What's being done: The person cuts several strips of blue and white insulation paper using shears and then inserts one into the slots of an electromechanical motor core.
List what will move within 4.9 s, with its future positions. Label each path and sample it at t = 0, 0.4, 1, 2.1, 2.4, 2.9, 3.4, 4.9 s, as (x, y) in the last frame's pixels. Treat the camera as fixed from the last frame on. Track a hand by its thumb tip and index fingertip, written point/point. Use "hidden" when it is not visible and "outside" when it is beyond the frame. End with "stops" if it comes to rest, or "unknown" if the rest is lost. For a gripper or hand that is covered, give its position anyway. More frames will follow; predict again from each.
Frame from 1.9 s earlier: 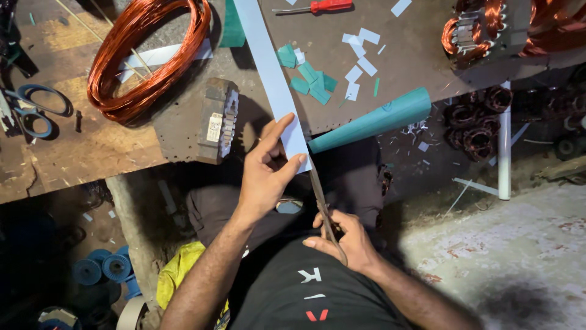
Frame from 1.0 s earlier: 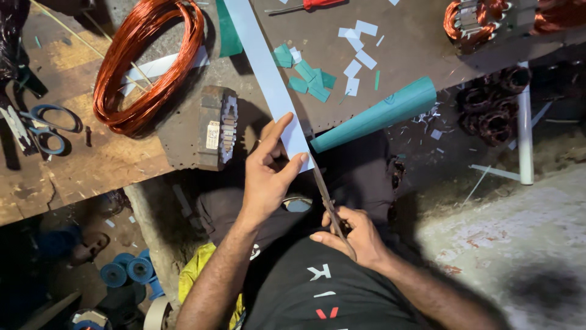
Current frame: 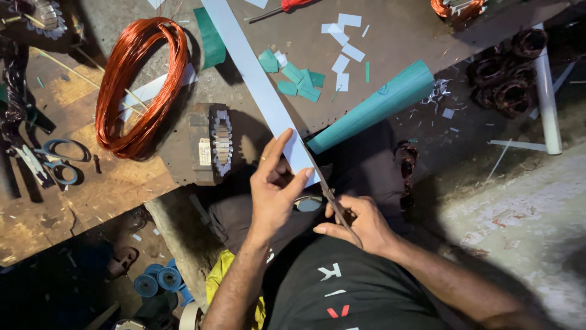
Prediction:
long white insulation paper strip: (256, 84) (257, 85) (266, 92) (284, 111) (284, 117) (294, 129) (299, 138) (313, 160)
large metal shears: (331, 199) (330, 198) (330, 198) (331, 186) (329, 187) (332, 183) stops
left hand: (310, 173)/(290, 132) (312, 175)/(291, 135) (307, 168)/(291, 133) (322, 185)/(299, 132) (307, 158)/(288, 113) (318, 173)/(299, 127) (323, 185)/(300, 131) (318, 165)/(304, 125)
right hand: (320, 230)/(335, 220) (318, 227)/(335, 221) (317, 224)/(334, 218) (322, 214)/(328, 203) (318, 222)/(326, 211) (318, 217)/(328, 207) (322, 211)/(327, 203) (318, 210)/(326, 201)

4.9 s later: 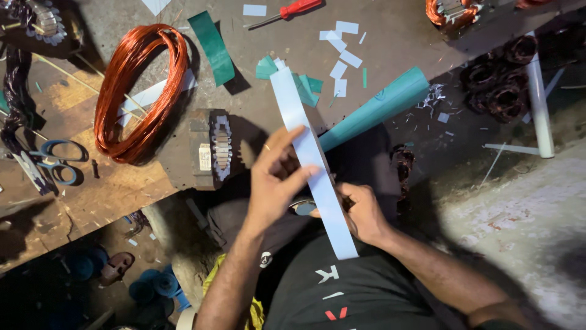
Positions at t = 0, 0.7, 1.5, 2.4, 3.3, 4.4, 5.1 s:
long white insulation paper strip: (312, 163) (315, 168) (321, 183) (278, 180) (238, 219) (235, 164) (239, 161)
large metal shears: (333, 183) (335, 182) (335, 179) (374, 168) (364, 144) (308, 155) (307, 156)
left hand: (317, 168)/(303, 129) (318, 174)/(303, 125) (318, 165)/(299, 113) (310, 205)/(301, 162) (297, 161)/(298, 147) (285, 106)/(283, 93) (284, 107)/(283, 94)
right hand: (318, 214)/(326, 205) (320, 214)/(325, 205) (317, 213)/(325, 202) (342, 218)/(344, 201) (331, 183)/(336, 169) (295, 189)/(310, 183) (292, 189)/(308, 183)

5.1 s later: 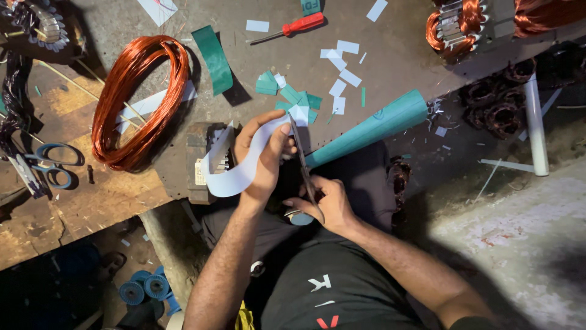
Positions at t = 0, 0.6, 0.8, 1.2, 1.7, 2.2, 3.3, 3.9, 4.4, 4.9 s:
long white insulation paper strip: (237, 178) (242, 171) (244, 169) (247, 160) (249, 159) (250, 154) (255, 148) (257, 145) stops
right hand: (289, 204)/(305, 197) (291, 203)/(305, 195) (290, 205)/(301, 187) (291, 203)/(305, 196) (290, 204)/(302, 195) (288, 204)/(300, 187) (287, 207)/(301, 188) (289, 205)/(300, 187) (286, 207)/(299, 184) (289, 205)/(302, 190)

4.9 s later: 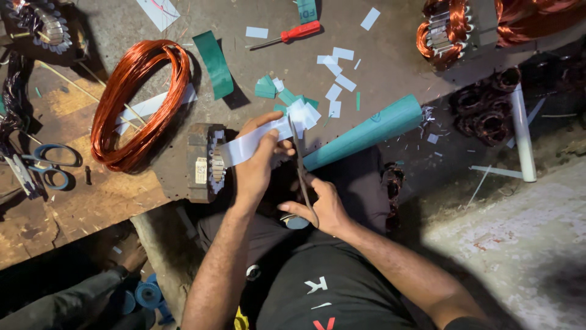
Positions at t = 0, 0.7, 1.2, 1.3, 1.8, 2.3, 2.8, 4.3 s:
long white insulation paper strip: (254, 143) (248, 147) (248, 145) (248, 147) (251, 144) (254, 141) (262, 137) (276, 129)

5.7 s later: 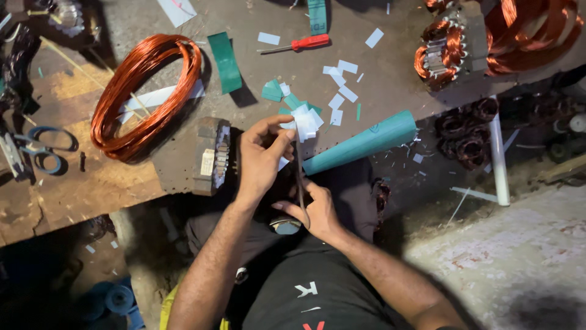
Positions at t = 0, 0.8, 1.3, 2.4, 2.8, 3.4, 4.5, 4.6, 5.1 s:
large metal shears: (300, 173) (393, 84) (385, 77) stops
pile of cut white paper pieces: (307, 122) (301, 118) (279, 109) (281, 119) stops
small copper wire coil: hidden hidden hidden outside hidden hidden (317, 240) (306, 231) (293, 225)
left hand: (291, 134)/(292, 119) (302, 178)/(293, 148) (298, 162)/(290, 132) unknown
right hand: (279, 207)/(293, 193) (371, 118)/(398, 86) (302, 148)/(294, 124) (298, 113)/(308, 103) (296, 110)/(306, 98) (310, 97)/(314, 87) (402, 243)/(393, 235) (398, 225)/(390, 222) (364, 218)/(361, 231)

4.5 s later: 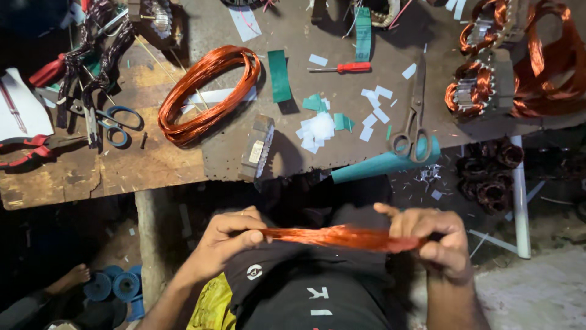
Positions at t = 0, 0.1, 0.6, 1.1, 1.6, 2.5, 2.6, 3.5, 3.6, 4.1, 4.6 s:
small copper wire coil: (341, 238) (330, 231) (319, 223) (317, 214) (296, 221) (330, 198) (324, 196) (275, 156) (274, 155) (271, 155) (275, 161)
left hand: (257, 232)/(265, 235) (258, 236)/(265, 240) (284, 240)/(280, 253) (267, 202)/(273, 219) (266, 204)/(277, 219) (245, 164)/(232, 147) (231, 164)/(230, 157) (251, 157)/(252, 157) (250, 156)/(251, 155) (249, 158)/(244, 156) (252, 151)/(255, 141)
right hand: (419, 250)/(411, 244) (415, 238)/(407, 236) (384, 229)/(377, 244) (373, 205)/(364, 201) (301, 242)/(301, 231) (329, 217)/(333, 212) (323, 214)/(328, 209) (278, 171)/(281, 164) (277, 171)/(280, 163) (278, 171)/(281, 162) (293, 167)/(285, 157)

